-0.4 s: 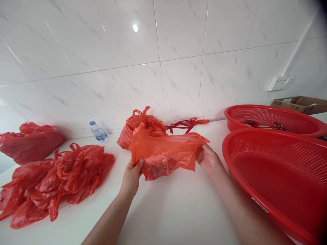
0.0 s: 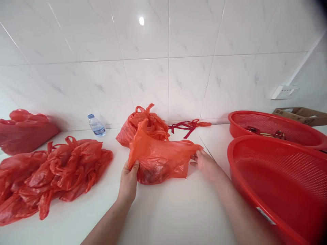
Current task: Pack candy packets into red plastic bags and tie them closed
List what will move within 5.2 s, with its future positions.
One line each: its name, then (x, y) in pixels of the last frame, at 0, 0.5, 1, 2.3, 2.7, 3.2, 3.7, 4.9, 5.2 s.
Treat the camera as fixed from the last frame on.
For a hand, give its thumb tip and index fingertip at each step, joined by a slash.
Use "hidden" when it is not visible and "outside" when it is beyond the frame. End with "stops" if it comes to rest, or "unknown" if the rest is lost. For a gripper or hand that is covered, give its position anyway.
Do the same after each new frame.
red plastic bag: (159, 159) (165, 175) (158, 172) (164, 186) (160, 180) (159, 188) (165, 180) (168, 190) (169, 190)
left hand: (139, 160)/(140, 159) (164, 189)/(152, 154) (140, 163)/(140, 166) (161, 182)/(167, 173) (146, 166)/(149, 166) (155, 170)/(154, 173) (168, 187)/(162, 162) (162, 185)/(172, 176) (160, 186)/(173, 178)

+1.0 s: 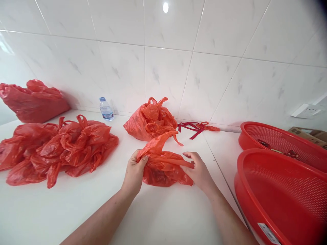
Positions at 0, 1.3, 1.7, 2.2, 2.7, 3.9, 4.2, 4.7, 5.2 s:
red plastic bag: (163, 167) (170, 181) (166, 174) (164, 182) (171, 176) (172, 186) (174, 187) (184, 179) (187, 181)
left hand: (148, 154)/(147, 157) (169, 178)/(173, 169) (153, 158)/(155, 158) (162, 164)/(160, 166) (175, 184)/(169, 157) (167, 179)/(178, 173) (164, 180)/(179, 175) (173, 197)/(189, 194) (186, 212)/(192, 203)
right hand: (183, 164)/(184, 156) (176, 168)/(172, 166) (189, 160)/(185, 161) (171, 171)/(167, 156) (176, 160)/(176, 169) (181, 166)/(175, 160) (185, 164)/(185, 156) (197, 156)/(198, 153) (194, 159)/(193, 157)

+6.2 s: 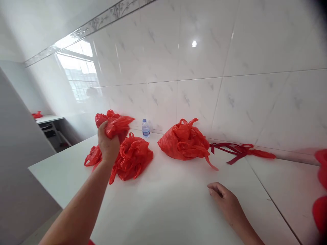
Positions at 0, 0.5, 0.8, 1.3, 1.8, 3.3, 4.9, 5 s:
red plastic bag: (117, 127) hidden hidden hidden hidden (116, 143) stops
red plastic bag: hidden hidden hidden (189, 134) (202, 139) (192, 177) (206, 184) (205, 186)
left hand: (115, 135)/(108, 122) (133, 138)/(126, 130) (166, 141)/(169, 132) (179, 134)/(186, 129) (187, 148)/(191, 151) (181, 166)/(183, 167) (177, 160)/(180, 165) (173, 158)/(175, 160)
right hand: (211, 190)/(208, 190) (212, 190)/(209, 192) (213, 191)/(210, 193) (216, 191)/(214, 193) (219, 184)/(216, 190) (211, 196)/(212, 199) (221, 198)/(222, 187) (220, 199)/(221, 185)

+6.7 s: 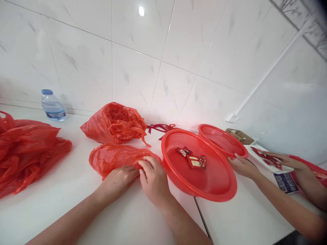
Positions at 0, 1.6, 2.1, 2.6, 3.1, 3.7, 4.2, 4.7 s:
red plastic bag: (123, 159) (131, 165) (130, 166) (129, 166) (130, 167) (127, 166) (130, 165) (130, 164)
handful of red and gold candy packets: (193, 159) hidden hidden (197, 170) (155, 154) (127, 165) stops
left hand: (137, 177)/(140, 181) (104, 157)/(104, 145) (103, 156)/(103, 145) (100, 158)/(103, 147) (102, 160)/(105, 147) (99, 161)/(103, 147) (96, 157)/(101, 158) (98, 148)/(100, 151)

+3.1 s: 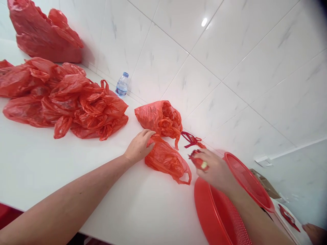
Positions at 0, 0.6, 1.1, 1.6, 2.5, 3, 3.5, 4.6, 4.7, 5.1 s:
red plastic bag: (166, 159) (164, 156) (165, 157) (168, 156) (176, 165) (176, 164) (170, 156) (171, 160) (172, 162) (171, 163)
handful of red and gold candy packets: (198, 160) (164, 155) (164, 155) (167, 155) hidden hidden hidden hidden hidden hidden
left hand: (152, 143)/(157, 134) (150, 142)/(156, 133) (149, 138)/(149, 141) (157, 133)/(156, 136) (143, 146)/(145, 125) (177, 149)/(176, 147) (165, 143)/(165, 143) (167, 142)/(169, 143) (171, 146)/(172, 146) (167, 145)/(168, 150)
right hand: (201, 166)/(194, 158) (180, 175)/(173, 162) (190, 202)/(191, 181) (197, 160)/(194, 162) (205, 185)/(217, 173) (196, 157)/(191, 151) unknown

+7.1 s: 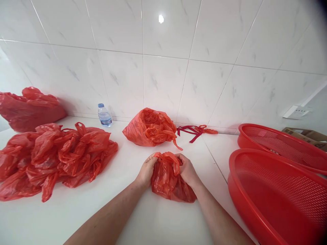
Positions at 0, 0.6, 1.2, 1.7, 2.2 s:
red plastic bag: (170, 178) (173, 180) (175, 179) (177, 179) (179, 182)
left hand: (161, 156)/(160, 160) (168, 162)/(163, 167) (167, 162)/(163, 166) (190, 204)/(194, 212) (205, 230)/(203, 229)
right hand: (171, 166)/(172, 159) (175, 165)/(175, 160) (187, 156)/(182, 155) (188, 157)/(187, 156) (187, 158)/(187, 158)

